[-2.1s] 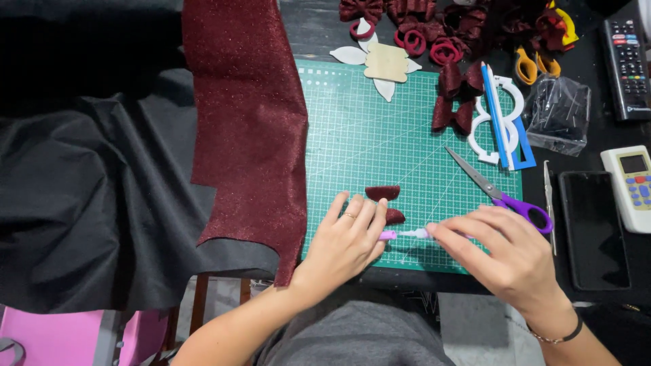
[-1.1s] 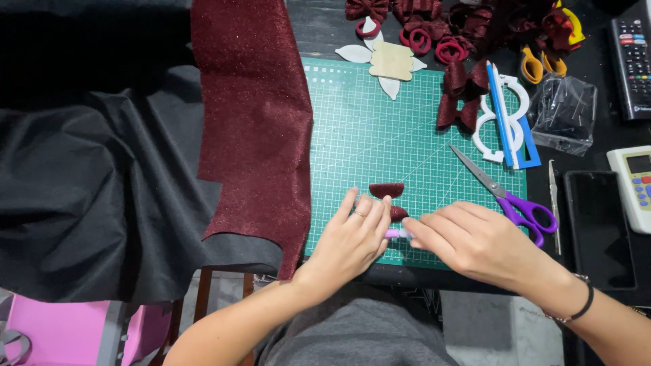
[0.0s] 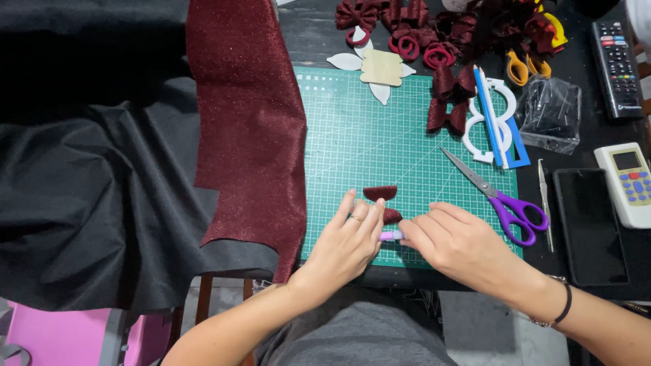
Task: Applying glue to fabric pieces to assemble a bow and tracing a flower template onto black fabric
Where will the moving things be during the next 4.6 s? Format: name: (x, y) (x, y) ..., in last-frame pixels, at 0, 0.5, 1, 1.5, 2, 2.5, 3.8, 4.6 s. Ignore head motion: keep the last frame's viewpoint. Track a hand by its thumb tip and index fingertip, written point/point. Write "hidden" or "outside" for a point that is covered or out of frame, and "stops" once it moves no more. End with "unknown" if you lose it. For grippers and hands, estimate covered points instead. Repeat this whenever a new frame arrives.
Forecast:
pink glue tube: (401, 235) (412, 237) (550, 187) stops
small pink glue cap: (388, 236) (392, 237) (533, 163) (525, 164) stops
left hand: (380, 237)/(384, 199) (390, 245)/(385, 199) (392, 239)/(389, 199) (389, 239)/(388, 201) stops
right hand: (402, 235)/(413, 231) (411, 245)/(421, 239) (534, 180)/(547, 172) (447, 237)/(442, 238) (418, 247)/(424, 250) (415, 246)/(423, 250) (469, 192)/(476, 182) (462, 101)/(444, 49)

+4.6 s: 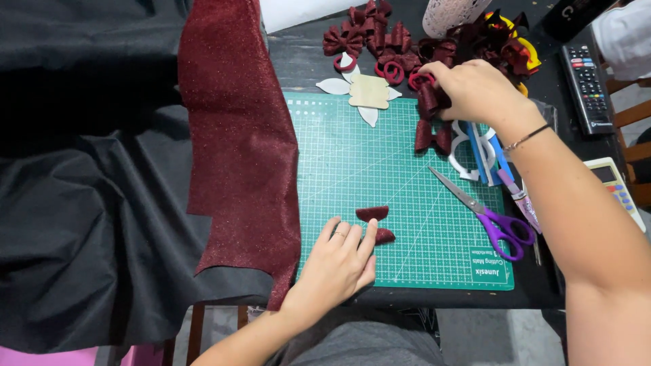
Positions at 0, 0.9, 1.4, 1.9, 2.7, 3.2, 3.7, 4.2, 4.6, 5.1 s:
small maroon fabric bow: (374, 224) (373, 223) (373, 223) (373, 223) (372, 223) (372, 224) (373, 223) (374, 224) (375, 224) (399, 229)
left hand: (375, 256)/(374, 220) (372, 256)/(373, 219) (373, 257)/(374, 220) (372, 256)/(373, 218) (370, 255)/(373, 220) (369, 256)/(373, 219) (368, 256)/(372, 219) (370, 257)/(374, 220) (382, 250)/(377, 220) (383, 235)/(388, 224)
right hand: (443, 118)/(424, 70) (448, 111)/(433, 75) (446, 111)/(434, 79) (445, 114)/(437, 78) (449, 101)/(448, 84) (457, 100)/(458, 87) (438, 127)/(448, 108) (438, 144)/(452, 117) (432, 184)/(443, 175) (407, 251)/(413, 204)

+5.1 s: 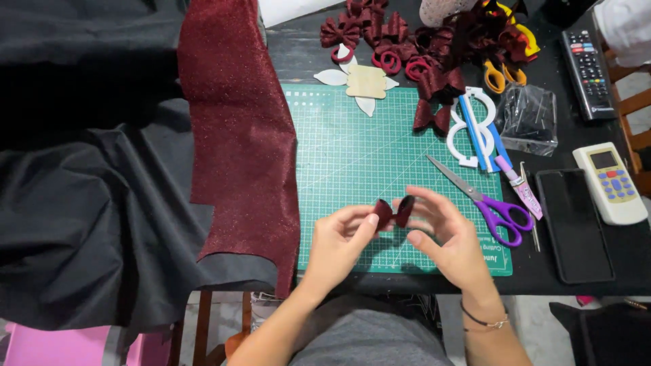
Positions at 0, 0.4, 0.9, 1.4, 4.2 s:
small maroon fabric bow: (395, 213) (397, 218) (438, 163) (431, 122) hidden
large maroon glitter fabric with black backing: (168, 167) (168, 167) (168, 167) (168, 167) (210, 139)
left hand: (379, 220)/(384, 209) (401, 225)/(391, 199) (410, 241)/(376, 177) (213, 249)/(202, 217) outside
right hand: (402, 234)/(409, 189) (405, 232)/(417, 199) (451, 164)/(458, 143) (454, 161)/(462, 150) (408, 47)/(400, 17)

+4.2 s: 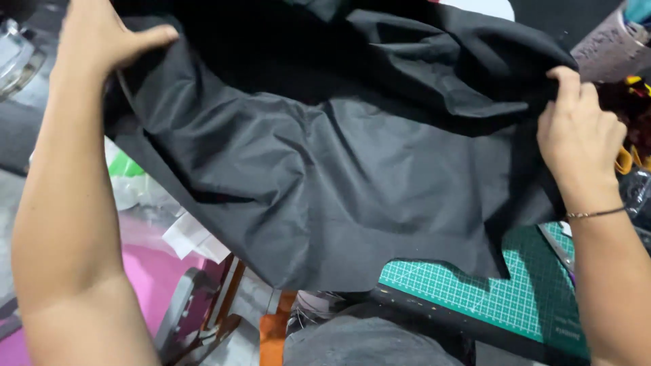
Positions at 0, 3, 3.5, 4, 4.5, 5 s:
large maroon glitter fabric with black backing: (336, 137) (309, 140) (309, 140) (352, 124) (379, 87) (374, 112)
left hand: (174, 33)/outside (73, 163)/(83, 160) (199, 113)/(120, 16) (247, 85)/(229, 31) outside (304, 79)/(269, 3)
right hand: (553, 105)/(558, 75) (543, 86)/(571, 38) (502, 154)/(539, 116) unknown

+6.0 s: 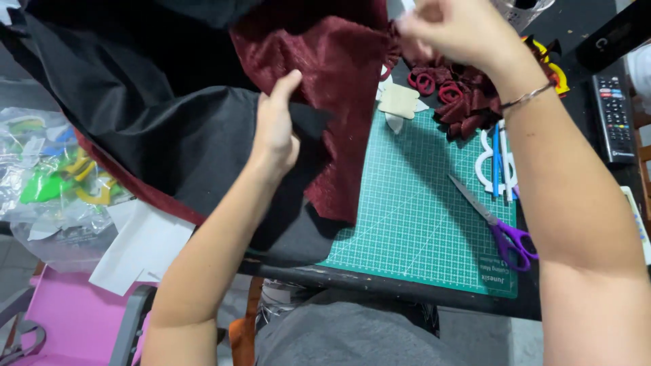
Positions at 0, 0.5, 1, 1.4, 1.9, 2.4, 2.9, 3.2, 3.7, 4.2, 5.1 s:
large maroon glitter fabric with black backing: (214, 107) (209, 103) (208, 95) (199, 91) (196, 97) (194, 79) (203, 75) (223, 83) (297, 97) (336, 114) (342, 113)
beige scalloped template: (399, 101) (396, 101) (437, 70) (442, 66) (442, 66) (442, 66) (442, 66) (442, 66) hidden hidden hidden
white four-petal flower template: (392, 106) (392, 106) (392, 106) (392, 99) (393, 99) (394, 99) (440, 58) (496, 56) (608, 230) (451, 235) (343, 202)
left hand: (299, 74)/(298, 71) (279, 62)/(281, 57) (277, 61)/(279, 58) (274, 52)/(275, 53) (273, 52)/(273, 53) (271, 9)/(279, 9) outside outside (477, 38)/(484, 2) (306, 258)/(308, 195) (227, 154)/(212, 95)
right hand: (398, 29)/(416, 52) (390, 122)/(405, 92) (436, 82)/(448, 44) (403, 122)/(410, 92) (409, 115)/(413, 99) (406, 117)/(414, 102) (453, 62)/(457, 39) (519, 59)/(525, 34) (647, 240)/outside (489, 229)/(496, 201) (395, 126)/(403, 95)

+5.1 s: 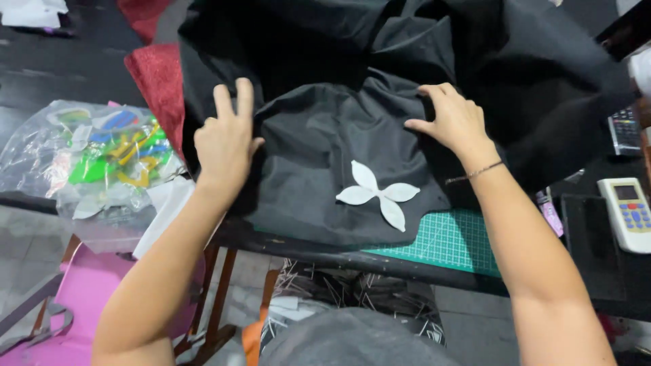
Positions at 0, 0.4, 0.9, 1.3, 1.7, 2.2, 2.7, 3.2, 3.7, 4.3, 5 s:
large maroon glitter fabric with black backing: (361, 112) (357, 98) (352, 105) (352, 116) stops
white four-petal flower template: (378, 193) (378, 193) (362, 176) (363, 179) (366, 190) (382, 188) (388, 191) (383, 193) (368, 183) (361, 185) (357, 186)
white pencil: hidden hidden hidden hidden hidden hidden hidden hidden (601, 311) (423, 215) (421, 222)
left hand: (256, 146)/(248, 90) (239, 95)/(239, 105) (329, 174)/(328, 149) (328, 197)/(304, 149) (360, 191)/(351, 151) (361, 218)/(356, 184) (360, 217)/(351, 181) (359, 220)/(341, 185) (353, 218)/(343, 186) (350, 219)/(344, 192) (345, 221)/(338, 194)
right hand: (413, 122)/(421, 94) (422, 101)/(432, 101) (373, 177)/(367, 154) (369, 211)/(366, 175) (383, 217)/(384, 183) (573, 196)/(570, 190) (540, 182)/(555, 161) (565, 155)/(574, 161) (640, 305)/(632, 286) (391, 224)/(396, 199) (388, 231)/(389, 216)

